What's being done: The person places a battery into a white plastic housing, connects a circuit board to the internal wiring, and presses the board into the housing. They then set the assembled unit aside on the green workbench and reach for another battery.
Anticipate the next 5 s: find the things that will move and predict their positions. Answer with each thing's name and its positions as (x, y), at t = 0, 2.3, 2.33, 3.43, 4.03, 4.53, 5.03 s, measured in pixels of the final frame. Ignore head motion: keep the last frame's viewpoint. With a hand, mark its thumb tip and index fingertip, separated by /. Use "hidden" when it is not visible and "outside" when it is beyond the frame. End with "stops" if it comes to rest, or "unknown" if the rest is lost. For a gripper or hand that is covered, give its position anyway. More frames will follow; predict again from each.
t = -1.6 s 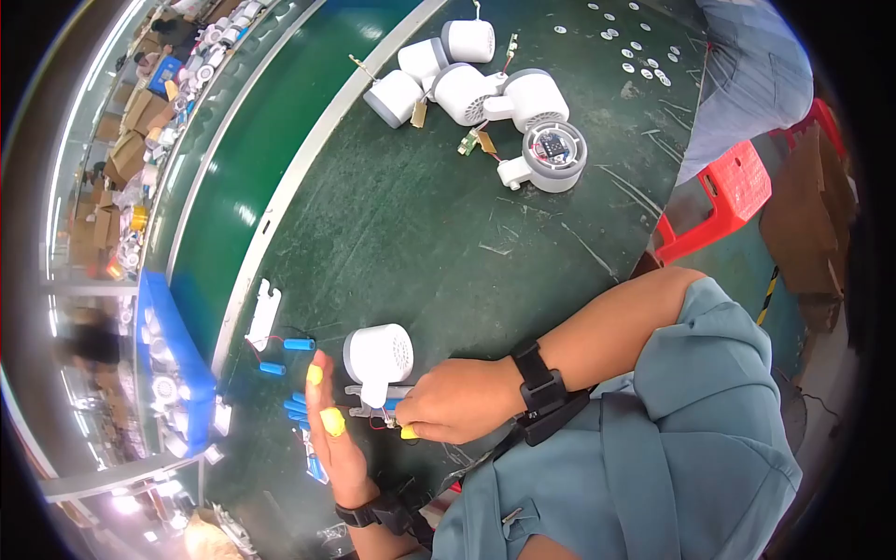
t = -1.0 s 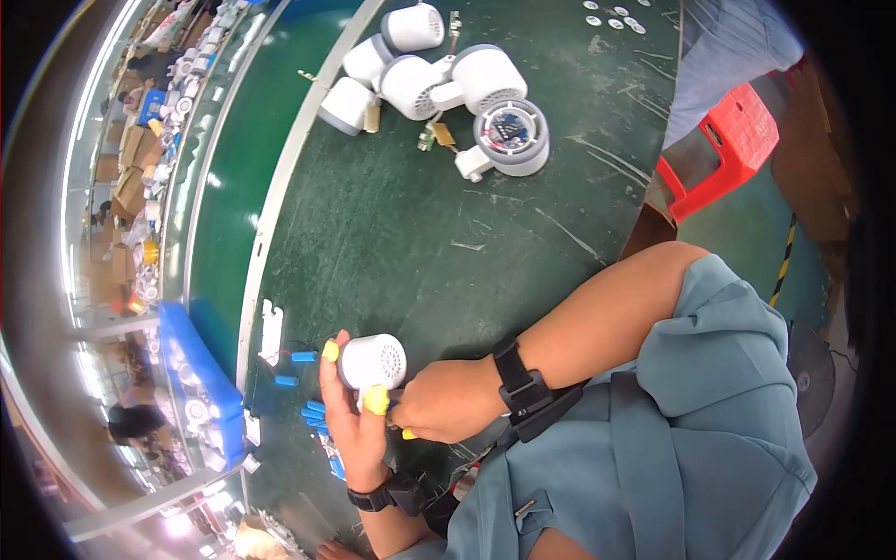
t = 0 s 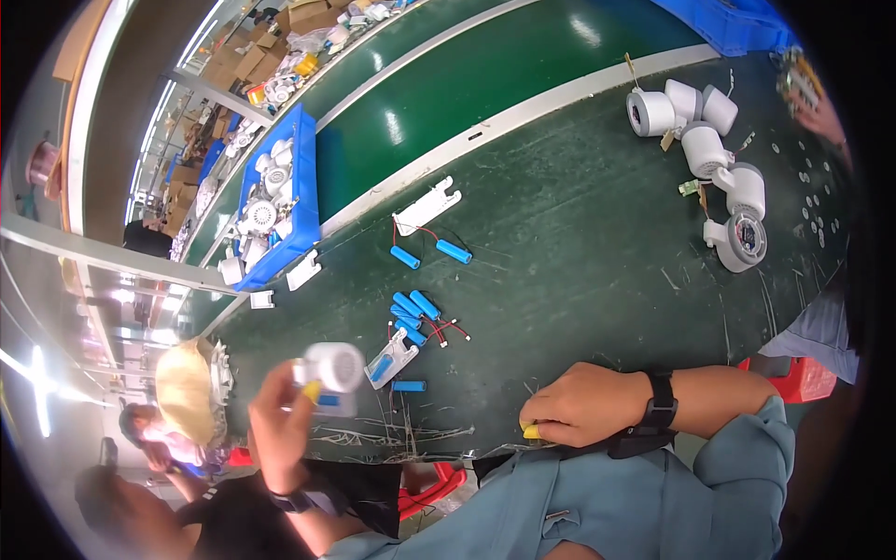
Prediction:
white fan head with grey rim: (332, 368) (289, 373) stops
white plastic housing with battery: (329, 402) (284, 404) stops
white fan head with grey rim: (741, 241) (741, 241) (741, 241) (741, 241) (741, 241) (742, 248) (613, 263)
white plastic housing: (427, 206) (427, 206) (427, 206) (523, 336) (509, 336) (503, 349) (488, 360)
blue battery with wire: hidden (515, 417) (514, 416) (516, 337) (491, 347) hidden hidden
left hand: (311, 388)/(300, 366) (497, 378)/(520, 365) (497, 376)/(516, 358) (498, 362)/(493, 299) (497, 349)/(497, 304) (500, 339)/(509, 325) (475, 349)/(486, 330)
right hand: (541, 431)/(535, 426) (535, 402)/(515, 397) (534, 401)/(515, 394) (545, 338)/(537, 330) (636, 327)/(626, 303) (716, 244)/(699, 237) (624, 310)/(604, 320)

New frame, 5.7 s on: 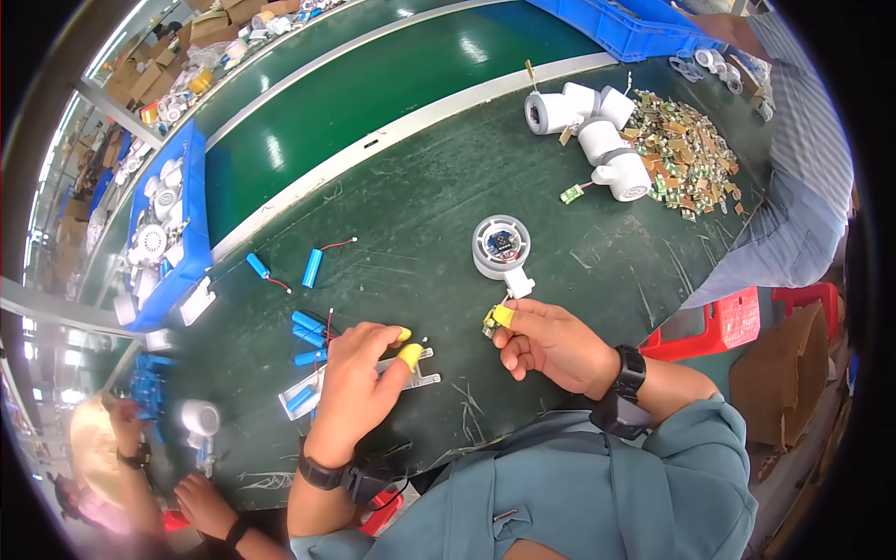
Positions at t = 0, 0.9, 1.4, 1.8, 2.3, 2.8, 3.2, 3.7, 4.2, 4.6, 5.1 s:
white fan head with grey rim: (500, 246) (428, 261) (430, 268) (433, 274) (431, 278) (431, 286) (432, 289) (437, 298) (447, 306) (433, 324) (244, 402)
white plastic housing: (406, 371) (422, 369) (427, 375) (430, 376) hidden hidden hidden hidden (448, 409) (439, 421) (210, 442)
blue battery with wire: hidden (404, 373) (405, 377) hidden hidden hidden hidden hidden hidden (414, 402) (301, 414)
left hand: (399, 356)/(397, 335) (419, 366)/(415, 340) (420, 369)/(417, 349) (422, 371)/(421, 355) (421, 370)/(423, 352) (416, 377)/(419, 362) (423, 383)/(423, 366) (438, 387)/(440, 371) (443, 402)/(451, 383) (427, 409)/(433, 392) (192, 430)/(191, 415)
right hand: (506, 313)/(493, 322) (451, 345)/(436, 344) (455, 352)/(442, 350) (460, 354)/(447, 351) (457, 354)/(444, 351) (452, 360)/(440, 371) (469, 353)/(456, 351) (463, 326)/(430, 263) (465, 341)/(444, 247) (461, 357)/(427, 268) (455, 365)/(415, 327)

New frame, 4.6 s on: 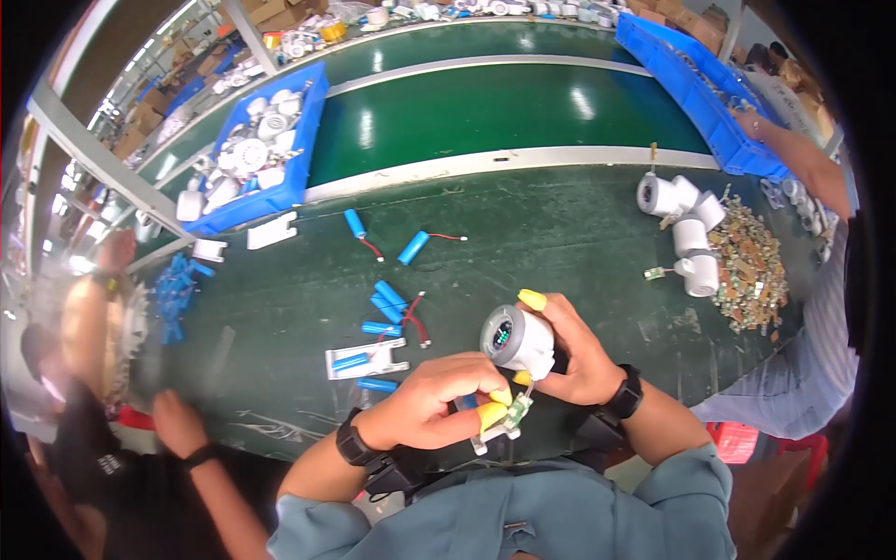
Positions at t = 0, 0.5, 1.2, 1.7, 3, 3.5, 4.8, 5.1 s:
white fan head with grey rim: (515, 339) (286, 345) (232, 302) stops
white plastic housing: (486, 427) (231, 369) (240, 338) stops
blue battery with wire: (468, 403) (346, 377) (232, 339) stops
white fan head with grey rim: (700, 273) (700, 273) (700, 273) (700, 273) (503, 270) (502, 273) (506, 295) (506, 296)
blue battery with wire: (413, 248) (413, 248) hidden hidden hidden (469, 367) hidden hidden
left hand: (484, 412)/(500, 398) (224, 351)/(229, 335) (441, 255)/(449, 244) (488, 368)/(501, 352) (494, 355)/(501, 339) (491, 367)/(496, 345) (492, 381)/(499, 360) (481, 381)/(490, 363)
right hand: (522, 377)/(531, 288) (513, 383)/(496, 336) (505, 365)/(494, 347) (642, 285)/(635, 277) (529, 337)/(509, 337) (524, 353)/(511, 356) (523, 375)/(514, 371) (518, 378)/(500, 384)

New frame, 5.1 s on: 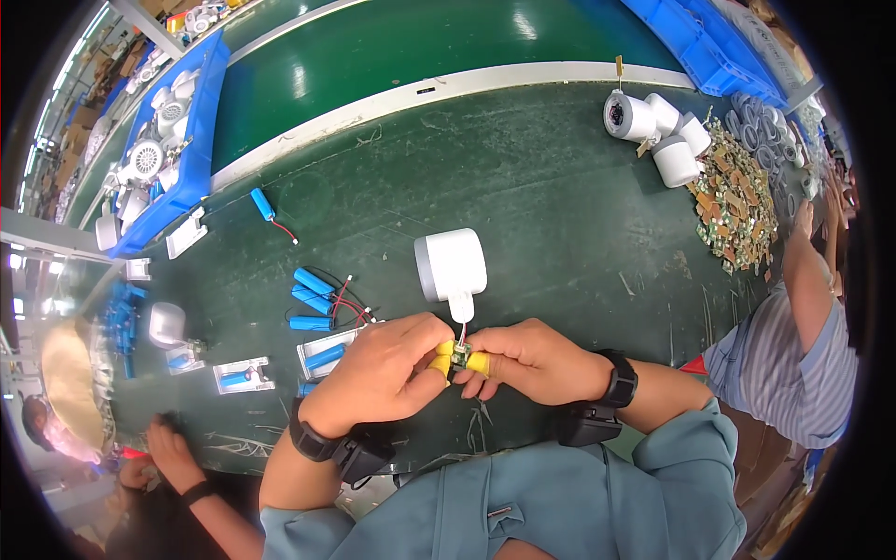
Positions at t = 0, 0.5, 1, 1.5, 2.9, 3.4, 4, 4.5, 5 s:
white fan head with grey rim: (451, 263) (455, 265) (470, 254) (470, 254) (470, 254) (470, 254) (502, 218) (503, 215) (493, 215)
blue battery with wire: hidden hidden (438, 369) (463, 361) (480, 341) (491, 284) (455, 360) (451, 357) (480, 340)
white plastic housing: (185, 234) (185, 234) (185, 234) (185, 234) (193, 237) (348, 282) (452, 363) (450, 360) (500, 333)
left hand: (436, 369)/(443, 347) (445, 368)/(455, 346) (372, 308)/(372, 279) (401, 302)/(401, 278) (187, 259)/(178, 228) (310, 330)/(289, 281) (435, 388)/(433, 337) (435, 388)/(436, 336) (500, 359)/(498, 305)
right hand: (480, 361)/(459, 369) (481, 357)/(469, 369) (551, 322)/(537, 300) (498, 376)/(460, 358) (510, 345)/(489, 331) (518, 298)/(508, 275) (485, 363)/(474, 349) (483, 360)/(472, 350) (518, 244)/(521, 186)

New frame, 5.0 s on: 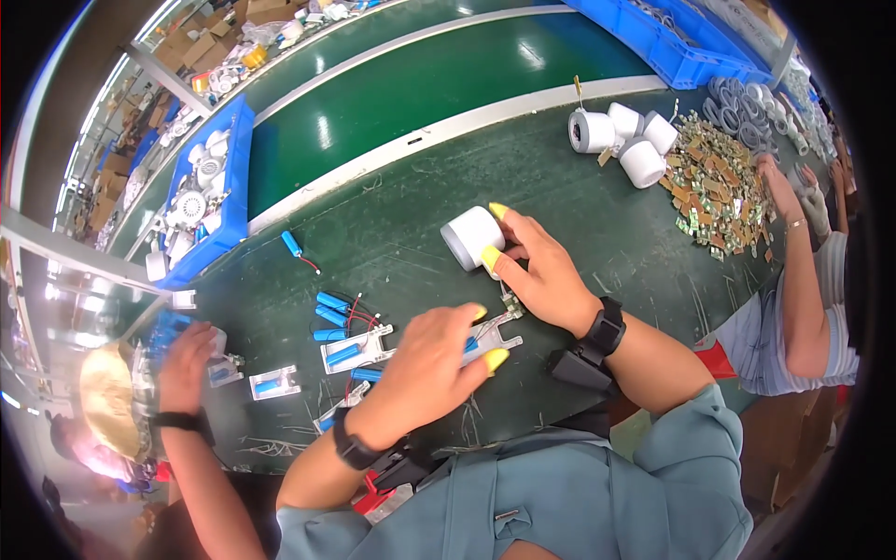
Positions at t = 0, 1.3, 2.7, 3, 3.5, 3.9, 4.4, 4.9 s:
white fan head with grey rim: (473, 238) (194, 327) (194, 327) (194, 327) (194, 327) (194, 327) (194, 327) hidden
blue battery with wire: (470, 344) (207, 358) (207, 358) (207, 358) (207, 358) (207, 358) (207, 358) hidden
white plastic housing: (487, 337) (211, 350) stops
white fan head with grey rim: (591, 132) (591, 132) (591, 132) (590, 138) (579, 139) (566, 156) (504, 266) (500, 277)
white plastic housing with battery: (340, 410) (355, 412) (407, 420) (425, 406) (427, 405) (425, 399) (450, 379) (452, 383)
left hand: (487, 359)/(478, 310) (344, 390)/(338, 364) (400, 408)/(399, 389) (420, 386)/(419, 368) (426, 395)/(427, 376) (417, 383)/(421, 364) (448, 362)/(447, 340) (454, 367)/(449, 346)
right hand: (496, 260)/(496, 212) (503, 284)/(485, 270) (564, 156)/(581, 127) (536, 168)/(539, 155) (523, 155)/(523, 153) (568, 216)/(561, 213) (483, 343)/(472, 348) (485, 355)/(476, 354)

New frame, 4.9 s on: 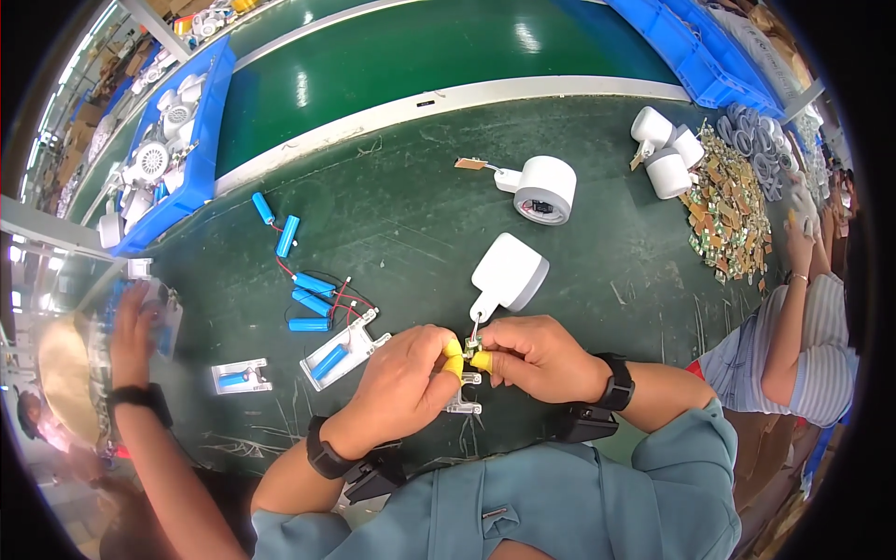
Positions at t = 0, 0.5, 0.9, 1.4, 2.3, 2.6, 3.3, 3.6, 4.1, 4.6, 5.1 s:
white fan head with grey rim: (511, 272) (505, 279) (502, 278) (500, 287) (470, 288) (478, 323) (209, 365) (130, 370) (130, 370) hidden hidden
white plastic housing with battery: (456, 395) (456, 403) (468, 400) (451, 407) (455, 406) (439, 437) (151, 333) (151, 333) (151, 333) (151, 333) hidden
white fan head with grey rim: (545, 189) (545, 189) (545, 189) (545, 189) (545, 189) (545, 189) (545, 189) (545, 189) (550, 181) (464, 246) (466, 244)
white plastic housing with battery: (342, 353) (342, 353) (342, 353) (342, 353) (342, 353) (342, 353) (342, 353) (342, 353) (380, 374) (444, 366) (432, 366)
left hand: (453, 371)/(449, 347) (452, 376)/(450, 353) (452, 377)/(458, 351) (442, 383)/(452, 364) (415, 386)/(426, 368) (401, 393)/(406, 363) (153, 340)/(149, 332) (319, 329)/(323, 307) (363, 358)/(369, 339) (427, 355)/(431, 320) (438, 361)/(445, 337)
right hand: (487, 358)/(477, 356) (491, 365)/(476, 353) (490, 363)/(480, 355) (491, 378)/(470, 378) (479, 388)/(470, 390) (487, 401)/(476, 398) (497, 385)/(478, 386) (496, 370)/(471, 367) (463, 177)/(465, 163) (472, 357)/(465, 347) (474, 352)/(467, 344)

